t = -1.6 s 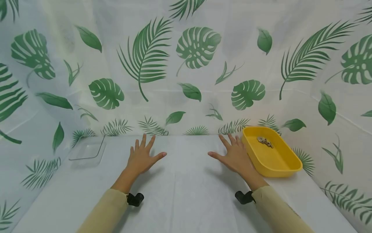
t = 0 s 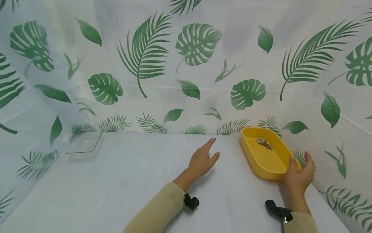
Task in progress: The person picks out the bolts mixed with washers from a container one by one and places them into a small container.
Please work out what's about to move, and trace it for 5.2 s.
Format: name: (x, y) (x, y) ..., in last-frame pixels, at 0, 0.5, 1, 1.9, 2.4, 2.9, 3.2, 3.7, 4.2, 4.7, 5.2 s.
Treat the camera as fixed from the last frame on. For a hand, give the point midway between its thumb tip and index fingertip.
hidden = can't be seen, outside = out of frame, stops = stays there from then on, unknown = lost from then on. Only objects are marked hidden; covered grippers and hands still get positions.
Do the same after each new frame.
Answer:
yellow plastic tray: (270, 154) (270, 154) (271, 154) (253, 154) (236, 152) (215, 152) (201, 153) (186, 152) (176, 149) stops
left hand: (223, 145) (247, 151) (261, 153) (244, 152) (225, 151) (203, 151) (189, 152) (174, 151) (163, 148) stops
right hand: (307, 154) (305, 162) (307, 163) (286, 157) (263, 155) (240, 153) (226, 154) (210, 152) (200, 148) stops

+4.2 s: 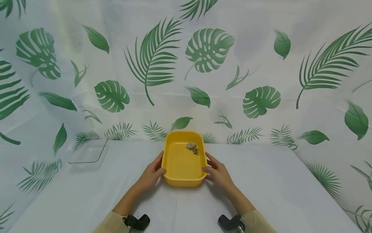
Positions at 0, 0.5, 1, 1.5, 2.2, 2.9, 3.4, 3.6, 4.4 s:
left hand: (171, 158) (170, 158) (171, 157) (169, 153) (183, 144) (196, 148) (200, 151) stops

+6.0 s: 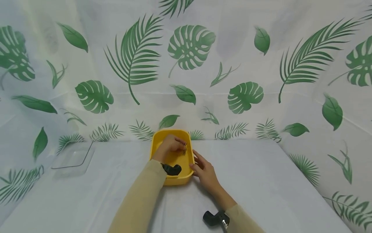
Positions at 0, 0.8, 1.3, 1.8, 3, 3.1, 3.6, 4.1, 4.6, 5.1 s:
small clear square container: (73, 157) (73, 157) (73, 157) hidden (80, 158) (82, 157) (91, 157) (97, 156) stops
small metal bolt: hidden (163, 144) (137, 148) (103, 148) (92, 148) (94, 148) (103, 148) (110, 148) (105, 144) (107, 144)
left hand: (192, 146) (171, 143) (146, 147) (112, 146) (98, 149) (101, 148) (110, 148) (118, 147) (112, 144) (115, 145)

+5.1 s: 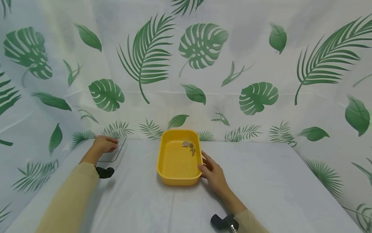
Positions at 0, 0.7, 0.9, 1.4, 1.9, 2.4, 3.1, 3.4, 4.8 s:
left hand: (125, 143) (126, 147) (126, 147) (126, 147) (130, 134) (157, 128) (184, 138) (190, 140) (198, 151)

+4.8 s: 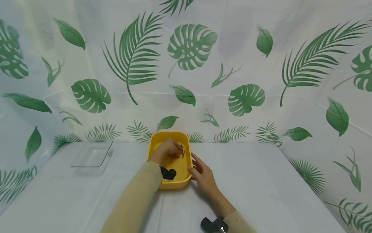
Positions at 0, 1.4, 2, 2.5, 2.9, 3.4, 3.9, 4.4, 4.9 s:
small metal bolt: hidden hidden (181, 148) (169, 143) (154, 142) (128, 140) (105, 141) (103, 145) (105, 148)
left hand: (188, 153) (192, 152) (187, 150) (176, 145) (162, 142) (137, 138) (114, 141) (110, 146) (112, 148)

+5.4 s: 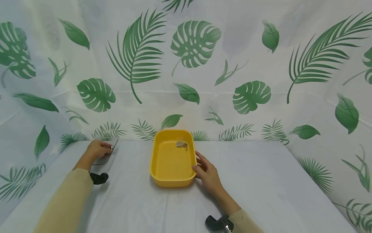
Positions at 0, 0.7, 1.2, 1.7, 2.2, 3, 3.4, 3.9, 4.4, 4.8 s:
left hand: (118, 149) (118, 150) (119, 141) (143, 133) (166, 133) (187, 133) (193, 139) (192, 145) (194, 146) (195, 146)

